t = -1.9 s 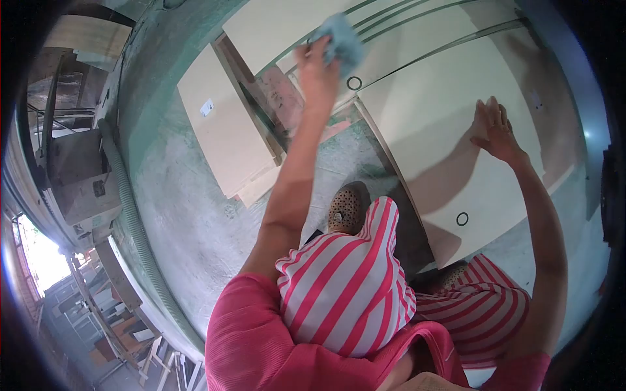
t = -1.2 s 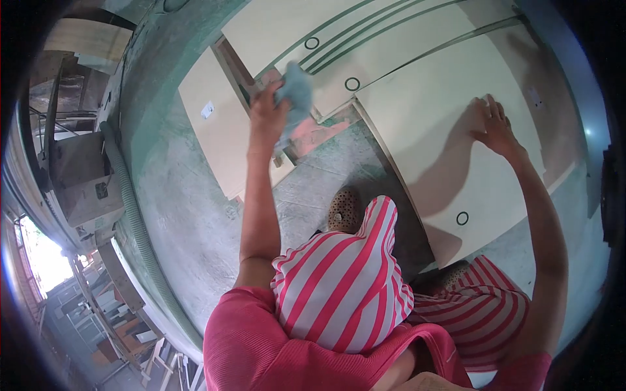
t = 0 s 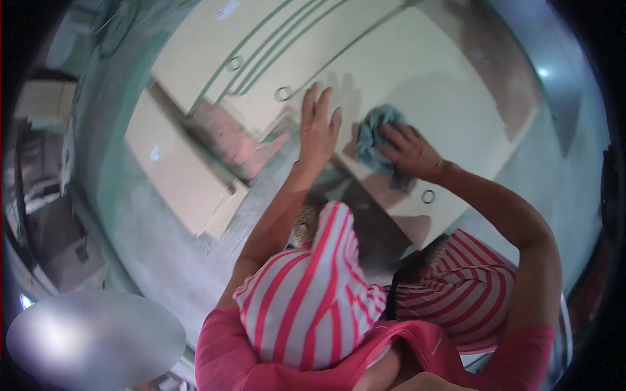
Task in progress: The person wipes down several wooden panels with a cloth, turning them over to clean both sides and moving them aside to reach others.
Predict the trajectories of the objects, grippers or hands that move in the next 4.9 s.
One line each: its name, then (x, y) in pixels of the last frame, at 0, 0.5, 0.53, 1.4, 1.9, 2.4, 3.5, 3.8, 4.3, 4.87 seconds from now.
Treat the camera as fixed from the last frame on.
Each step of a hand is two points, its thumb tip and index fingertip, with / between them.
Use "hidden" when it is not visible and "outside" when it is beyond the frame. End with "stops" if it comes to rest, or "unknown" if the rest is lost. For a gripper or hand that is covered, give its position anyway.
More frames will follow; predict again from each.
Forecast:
light blue cloth: (378, 139) (424, 115) (407, 128) (371, 76) (510, 106) (388, 141) (403, 123) (501, 87) (413, 11) (474, 71)
left hand: (339, 112)/(329, 90) (348, 119)/(344, 97) (347, 118)/(344, 97) (360, 103)/(348, 84) (367, 101)/(357, 81) (363, 99)/(358, 78) (366, 99)/(358, 80) (369, 101)/(360, 80) (368, 101)/(361, 79) (374, 100)/(366, 78)
right hand: (399, 159)/(383, 138) (437, 134)/(434, 115) (420, 142)/(413, 124) (387, 90)/(378, 75) (495, 91)/(501, 87) (398, 172)/(396, 162) (419, 138)/(416, 126) (485, 87)/(488, 79) (415, 25)/(411, 12) (519, 92)/(523, 91)

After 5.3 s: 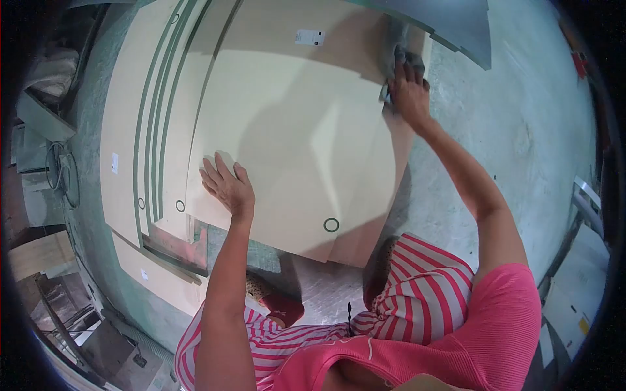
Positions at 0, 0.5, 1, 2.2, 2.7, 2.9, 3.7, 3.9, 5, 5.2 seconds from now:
light blue cloth: (403, 65) hidden hidden (415, 87) (385, 115) (370, 168) (351, 222) (344, 275) (310, 185) (376, 105)
right hand: (393, 79)/(399, 57) (442, 31)/(448, 25) (410, 0)/outside (417, 96)/(417, 80) (391, 131)/(386, 115) (376, 187)/(366, 178) (357, 244)/(344, 233) (357, 286)/(337, 284) (335, 185)/(315, 167) (370, 92)/(367, 64)

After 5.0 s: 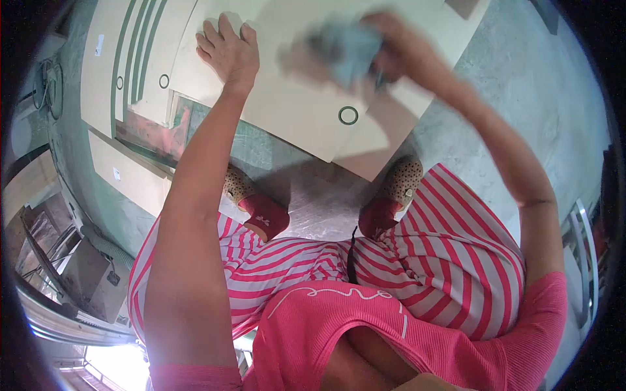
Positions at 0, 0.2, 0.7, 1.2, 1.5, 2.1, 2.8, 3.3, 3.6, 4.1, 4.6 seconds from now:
light blue cloth: (347, 52) (439, 6) (340, 174) (463, 13) (447, 24) (369, 146) (405, 89) (385, 134) (374, 154) (344, 78) (320, 141)
right hand: (380, 61)/(361, 30) outside (367, 177)/(340, 167) (474, 16)/outside (459, 38)/(453, 20) (374, 169)/(357, 152) (399, 113)/(397, 98) (375, 156)/(368, 144) (363, 175)/(353, 161) (368, 81)/(346, 60) (326, 150)/(301, 143)

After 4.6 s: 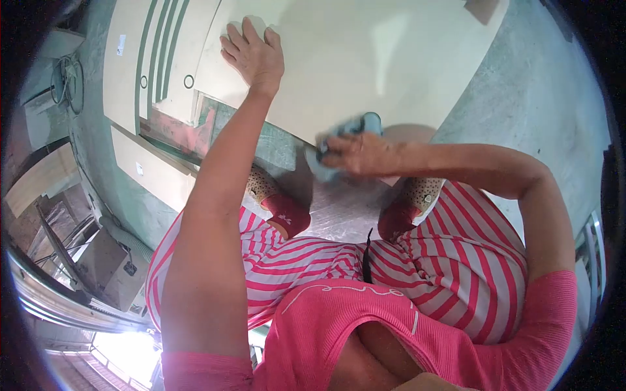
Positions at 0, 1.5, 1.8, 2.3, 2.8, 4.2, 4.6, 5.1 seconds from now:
light blue cloth: (342, 145) (242, 61) (214, 65) (209, 82) outside (338, 28) (290, 10) (196, 65)
left hand: (272, 31)/(246, 19) (269, 51)/(250, 43) (227, 37)/(211, 37) (216, 60)/(201, 63) outside (369, 51)/(354, 25) (328, 21)/(305, 5) (215, 55)/(195, 58)
right hand: (348, 154)/(323, 146) (356, 41)/(343, 21) outside outside stops

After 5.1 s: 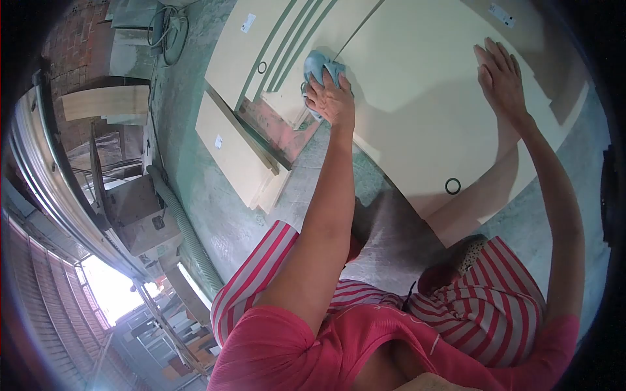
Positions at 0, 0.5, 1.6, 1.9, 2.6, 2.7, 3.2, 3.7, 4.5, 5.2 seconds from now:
light blue cloth: (322, 76) (324, 75) (465, 203) (439, 68) (473, 111) (474, 113) (500, 85) (578, 101) (563, 68) (583, 112)
left hand: (342, 75)/(322, 70) (341, 76)/(325, 70) (466, 209)/(477, 191) (450, 94)/(441, 69) (395, 54)/(367, 38) (385, 67)/(362, 52) (386, 74)/(366, 58) (388, 73)/(367, 57) unknown
right hand: (487, 66)/(481, 46) (488, 66)/(483, 46) (490, 66)/(483, 47) (492, 69)/(486, 49) (434, 122)/(429, 95) (440, 122)/(435, 98) (469, 90)/(469, 64) (572, 67)/(573, 62) (560, 67)/(562, 51) unknown

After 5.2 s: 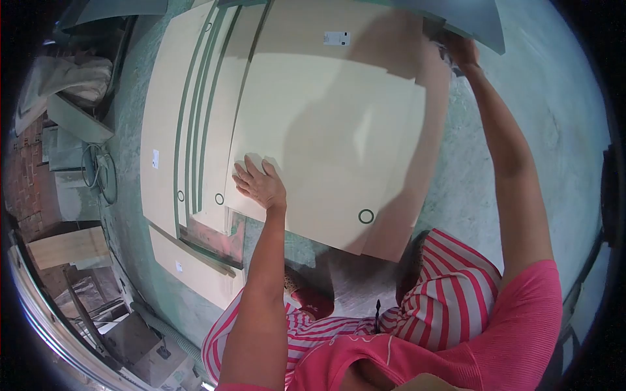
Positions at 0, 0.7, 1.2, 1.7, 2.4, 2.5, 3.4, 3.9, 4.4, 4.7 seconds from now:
light blue cloth: (452, 57) (471, 112) (393, 195) (408, 146) (394, 53) (331, 66) (207, 181) (211, 138) (204, 125) (213, 82)
right hand: (439, 36)/(443, 27) (460, 113)/(450, 103) (400, 191)/(393, 181) (411, 141)/(412, 130) (373, 54)/(372, 37) (339, 83)/(336, 66) (216, 173)/(204, 163) (207, 144)/(205, 139) (200, 130)/(200, 118) (207, 85)/(205, 72)

